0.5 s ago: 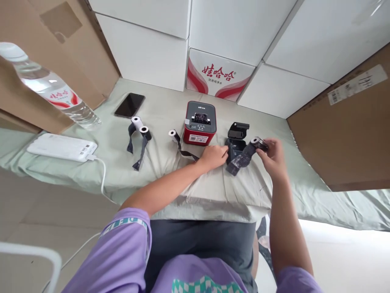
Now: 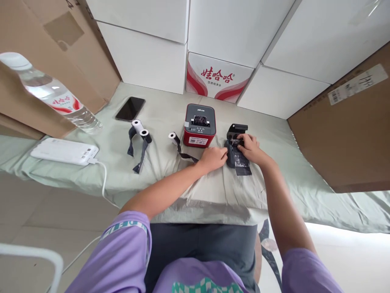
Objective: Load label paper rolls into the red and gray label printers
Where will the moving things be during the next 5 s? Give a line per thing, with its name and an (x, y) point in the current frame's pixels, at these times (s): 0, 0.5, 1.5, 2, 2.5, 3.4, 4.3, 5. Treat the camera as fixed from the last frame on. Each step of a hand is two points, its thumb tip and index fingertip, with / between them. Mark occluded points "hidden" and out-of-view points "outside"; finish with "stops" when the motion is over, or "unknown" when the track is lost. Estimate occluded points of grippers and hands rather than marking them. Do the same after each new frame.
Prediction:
right hand: (239, 146)/(235, 140) (238, 143)/(236, 138) (238, 150)/(236, 153) (207, 144)/(205, 140) (194, 130)/(186, 123) (190, 132)/(183, 129) (206, 117)/(202, 114) (208, 116)/(203, 113)

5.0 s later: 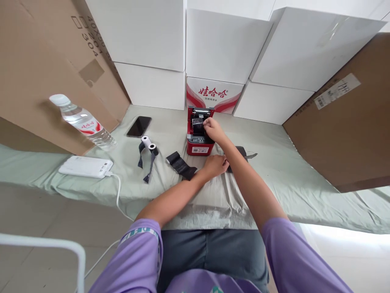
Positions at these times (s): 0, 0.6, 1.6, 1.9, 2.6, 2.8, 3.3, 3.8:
thick white label roll with dark tail: (146, 142) (146, 142) (146, 142) (146, 142) (146, 142) (146, 142) (146, 136) (170, 99)
black label roll with dark tail: (199, 125) (197, 127) (162, 145) (164, 139) (166, 142) stops
left hand: (225, 161)/(225, 162) (226, 161)/(224, 163) (226, 161)/(226, 163) (225, 161)/(225, 162) (236, 166)/(239, 164) (215, 152)/(218, 150) (148, 139)/(149, 133) (174, 109)/(178, 111)
right hand: (206, 128)/(202, 125) (205, 133)/(199, 133) (162, 143)/(160, 140) (162, 137)/(166, 132) (250, 143)/(249, 144) stops

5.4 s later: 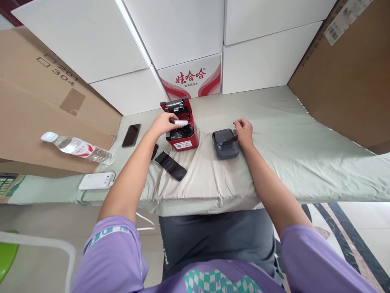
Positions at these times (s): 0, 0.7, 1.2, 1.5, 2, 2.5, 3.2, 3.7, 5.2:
left hand: (178, 128)/(179, 123) (176, 130)/(181, 128) (176, 109)/(179, 124) (176, 103)/(180, 103) (184, 114)/(180, 125) (189, 117)/(182, 123) (220, 151)/(213, 139) (216, 151)/(214, 141) (216, 143)/(219, 128)

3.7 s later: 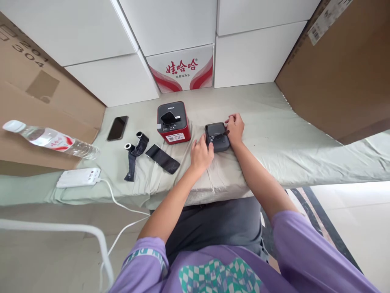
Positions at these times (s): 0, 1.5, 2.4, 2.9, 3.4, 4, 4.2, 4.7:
black label roll with mottled tail: hidden hidden (219, 125) (130, 107) (114, 151) stops
black label roll with dark tail: (142, 138) (142, 138) (142, 138) (142, 138) (142, 138) (145, 136) (130, 110) (217, 119)
left hand: (209, 143)/(206, 134) (209, 135)/(212, 121) (214, 132)/(215, 127) (134, 107)/(129, 103) (127, 145)/(118, 149) (145, 136)/(145, 131) (131, 113)/(121, 109) (219, 123)/(218, 113)

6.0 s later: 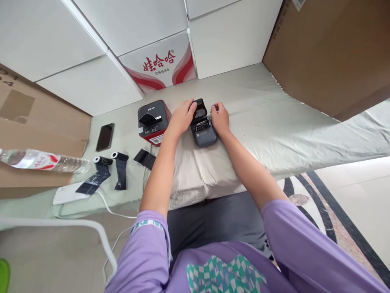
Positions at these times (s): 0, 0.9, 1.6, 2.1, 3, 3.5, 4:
left hand: (199, 104)/(198, 102) (196, 128)/(193, 118) (165, 130)/(178, 130) (137, 159)/(143, 163) (134, 146)/(131, 142) (144, 129)/(141, 109) (145, 131)/(135, 110)
right hand: (212, 106)/(211, 109) (207, 124)/(203, 117) (212, 112)/(210, 109) unknown

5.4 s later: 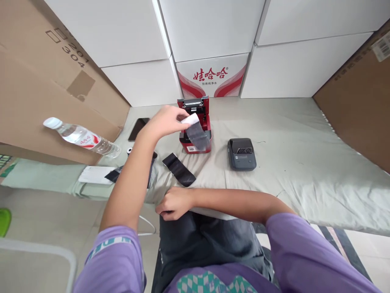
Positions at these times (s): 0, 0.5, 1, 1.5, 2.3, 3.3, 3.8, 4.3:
thin white label roll with black tail: (169, 159) (169, 159) (167, 157) (176, 143) (196, 123) (191, 114) (188, 110) (194, 110)
thick white label roll with dark tail: (190, 120) (163, 134) (167, 140) hidden hidden hidden hidden hidden
left hand: (186, 127)/(188, 122) (168, 142)/(166, 135) (171, 151)/(170, 146) (176, 149)/(179, 143) (194, 127)/(194, 117) unknown

